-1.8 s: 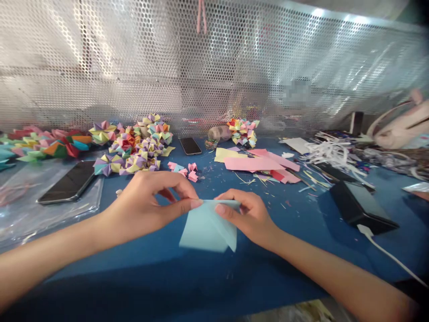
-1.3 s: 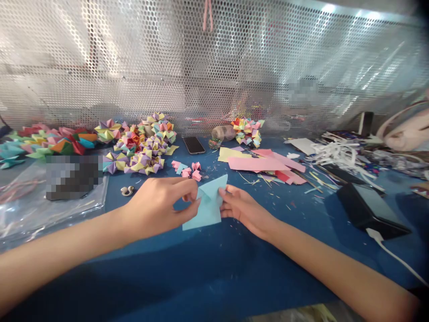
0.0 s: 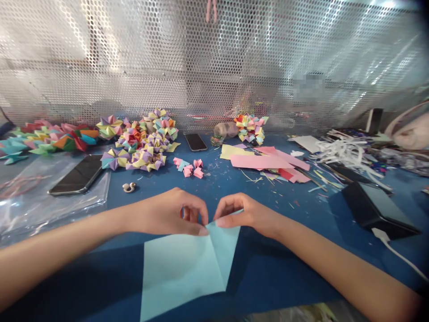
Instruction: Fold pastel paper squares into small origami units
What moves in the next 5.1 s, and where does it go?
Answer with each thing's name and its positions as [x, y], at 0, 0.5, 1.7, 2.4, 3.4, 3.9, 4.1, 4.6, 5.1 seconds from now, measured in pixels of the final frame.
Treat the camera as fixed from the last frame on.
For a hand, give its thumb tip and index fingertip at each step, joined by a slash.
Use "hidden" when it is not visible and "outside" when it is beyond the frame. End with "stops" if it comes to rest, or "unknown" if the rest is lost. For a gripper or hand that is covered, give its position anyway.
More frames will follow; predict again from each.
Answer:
light blue origami paper: [194, 264] [192, 259] [196, 220] [207, 200] [218, 199] [220, 197] [221, 197] [222, 198] [228, 195]
light blue rectangular paper piece: hidden hidden hidden hidden hidden hidden hidden [182, 202] [163, 190]
left hand: [209, 233]/[205, 230] [212, 231]/[208, 233] [206, 204]/[196, 205] [201, 200]/[207, 182] [207, 228]/[211, 196] unknown
right hand: [218, 228]/[216, 223] [213, 235]/[213, 233] [218, 198]/[220, 197] [223, 186]/[223, 186] [223, 226]/[218, 190] [225, 231]/[213, 197] unknown

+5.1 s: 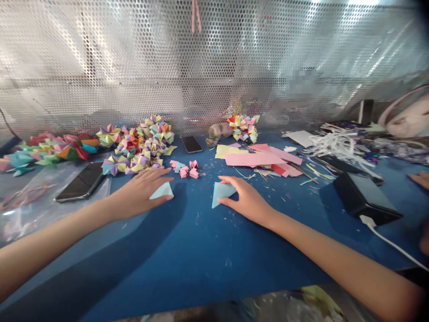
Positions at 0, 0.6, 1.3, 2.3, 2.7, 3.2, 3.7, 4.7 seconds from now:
light blue origami paper: [221, 192] [216, 190] [207, 193] [205, 202] [210, 194] [212, 195] [213, 191] [216, 187]
light blue rectangular paper piece: [160, 191] [149, 194] stops
left hand: [170, 199]/[174, 182] [209, 184]/[204, 190] [199, 176]/[197, 190] [210, 201]/[208, 189] [209, 195]/[209, 186] [211, 195]/[211, 200] [211, 194]/[210, 198] [209, 190]/[210, 193]
right hand: [221, 198]/[218, 177] [218, 178]/[223, 179] [223, 202]/[212, 199] [212, 209]/[212, 197] [208, 200]/[212, 192] [211, 191]/[229, 201] [213, 190]/[228, 200] [217, 183]/[229, 195]

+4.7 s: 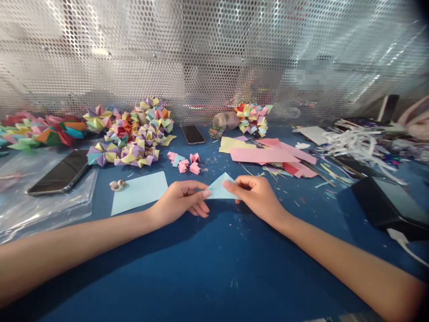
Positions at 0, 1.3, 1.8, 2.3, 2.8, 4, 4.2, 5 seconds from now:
light blue origami paper: [221, 188] [216, 189] [211, 190] [217, 185] [217, 185] [210, 188] [210, 190] [210, 185]
left hand: [213, 192]/[213, 194] [214, 201]/[210, 202] [215, 199]/[212, 198] [216, 202]/[213, 197] [217, 204]/[213, 194] [214, 192]/[214, 185] [215, 195]/[213, 188] [211, 191]/[208, 179]
right hand: [223, 183]/[237, 198] [222, 199]/[237, 202] [227, 181]/[230, 164] [220, 193]/[222, 171] [230, 189]/[224, 189] [218, 202]/[224, 202] [217, 201]/[223, 201] [220, 196]/[230, 175]

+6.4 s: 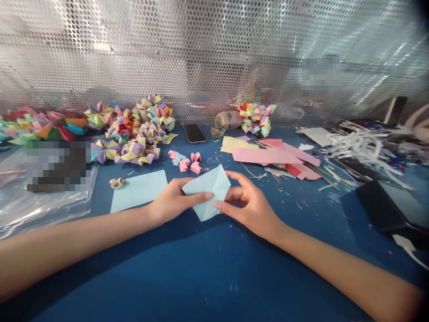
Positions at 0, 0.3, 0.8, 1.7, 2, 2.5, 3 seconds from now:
light blue origami paper: [208, 191] [206, 190] [208, 194] [215, 206] [215, 210] [212, 218] [213, 221]
left hand: [214, 195]/[209, 195] [214, 192]/[208, 192] [214, 195]/[210, 195] [210, 191]/[214, 182] [210, 192]/[212, 191] [215, 202]/[207, 192] [216, 208]/[210, 194]
right hand: [216, 208]/[219, 175] [215, 207]/[217, 186] [219, 198]/[226, 204] [224, 188]/[223, 185] [224, 191]/[223, 190] [221, 197]/[217, 196] [220, 199]/[218, 192]

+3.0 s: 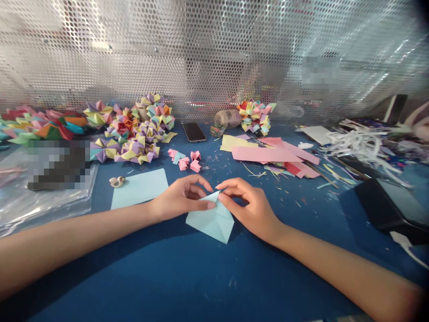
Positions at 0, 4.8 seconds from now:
light blue origami paper: [212, 218] [219, 212]
large black smartphone: [60, 167] [66, 134]
left hand: [216, 205]/[210, 192] [39, 119]/[76, 122]

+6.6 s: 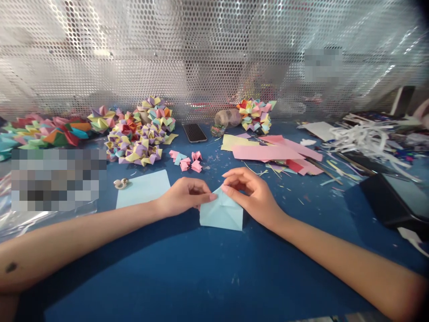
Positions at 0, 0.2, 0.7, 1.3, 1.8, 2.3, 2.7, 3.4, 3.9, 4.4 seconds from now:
light blue origami paper: [222, 211] [222, 214] [218, 206] [217, 210] [213, 209] [209, 207] [210, 207] [210, 208] [211, 207] [211, 204]
left hand: [221, 199]/[209, 204] [220, 200]/[213, 205] [212, 191]/[203, 189] [202, 227]/[215, 216] [189, 220]/[213, 222] [189, 220]/[215, 224] [191, 219]/[214, 223] [192, 220]/[218, 214] [191, 221]/[216, 215] [198, 223]/[217, 215]
right hand: [224, 188]/[223, 178] [222, 191]/[220, 182] [222, 193]/[224, 191] [240, 210]/[213, 206] [229, 214]/[225, 214] [218, 211]/[225, 208] [215, 206]/[225, 208] [218, 203]/[227, 199] [223, 203]/[229, 200] [226, 237]/[213, 233]

